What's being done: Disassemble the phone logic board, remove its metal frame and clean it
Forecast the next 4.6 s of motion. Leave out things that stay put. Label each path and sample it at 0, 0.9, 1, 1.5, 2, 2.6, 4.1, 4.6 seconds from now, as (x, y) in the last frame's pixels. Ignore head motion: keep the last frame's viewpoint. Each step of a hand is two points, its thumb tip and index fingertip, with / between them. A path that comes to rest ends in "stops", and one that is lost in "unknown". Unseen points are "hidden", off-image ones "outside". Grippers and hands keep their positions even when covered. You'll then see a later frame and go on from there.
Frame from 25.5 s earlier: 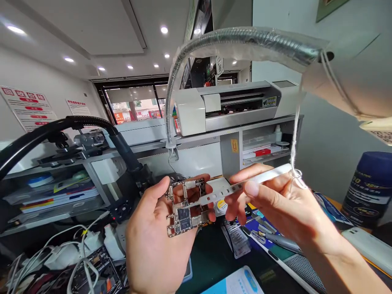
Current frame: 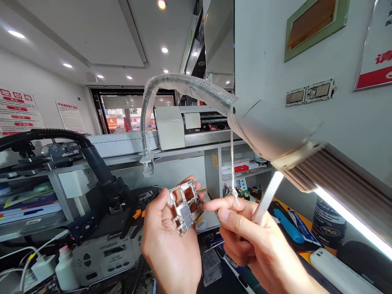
phone logic board with metal frame: (186, 207) (166, 280) outside outside outside outside outside outside
silver perforated tweezers: hidden (221, 232) (218, 244) outside outside outside outside outside
left hand: (169, 190)/(182, 185) (158, 252)/(173, 249) (161, 267)/(176, 265) (156, 288)/(182, 281) (162, 291)/(187, 287) outside/(190, 289) outside outside

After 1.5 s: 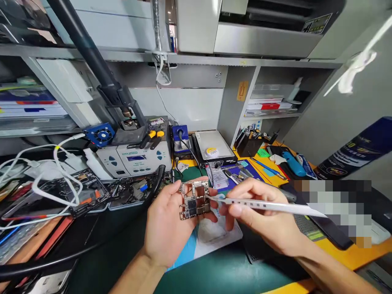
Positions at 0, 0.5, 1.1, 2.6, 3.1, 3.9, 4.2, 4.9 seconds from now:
phone logic board with metal frame: (195, 199) (197, 205) (200, 207) (202, 212) stops
silver perforated tweezers: (266, 207) (272, 229) (263, 235) (241, 255) (241, 254) (241, 249) stops
left hand: (182, 180)/(206, 179) (185, 184)/(208, 184) (186, 188)/(209, 186) (189, 193)/(207, 191) (189, 193)/(206, 192) (190, 196)/(207, 191) (190, 196)/(209, 192) (187, 194)/(208, 192)
right hand: (228, 207)/(230, 201) (227, 219)/(233, 218) (223, 233)/(220, 229) (217, 246)/(219, 251) (216, 249)/(219, 253) (217, 241)/(220, 248) (215, 243)/(220, 247) (215, 240)/(217, 242)

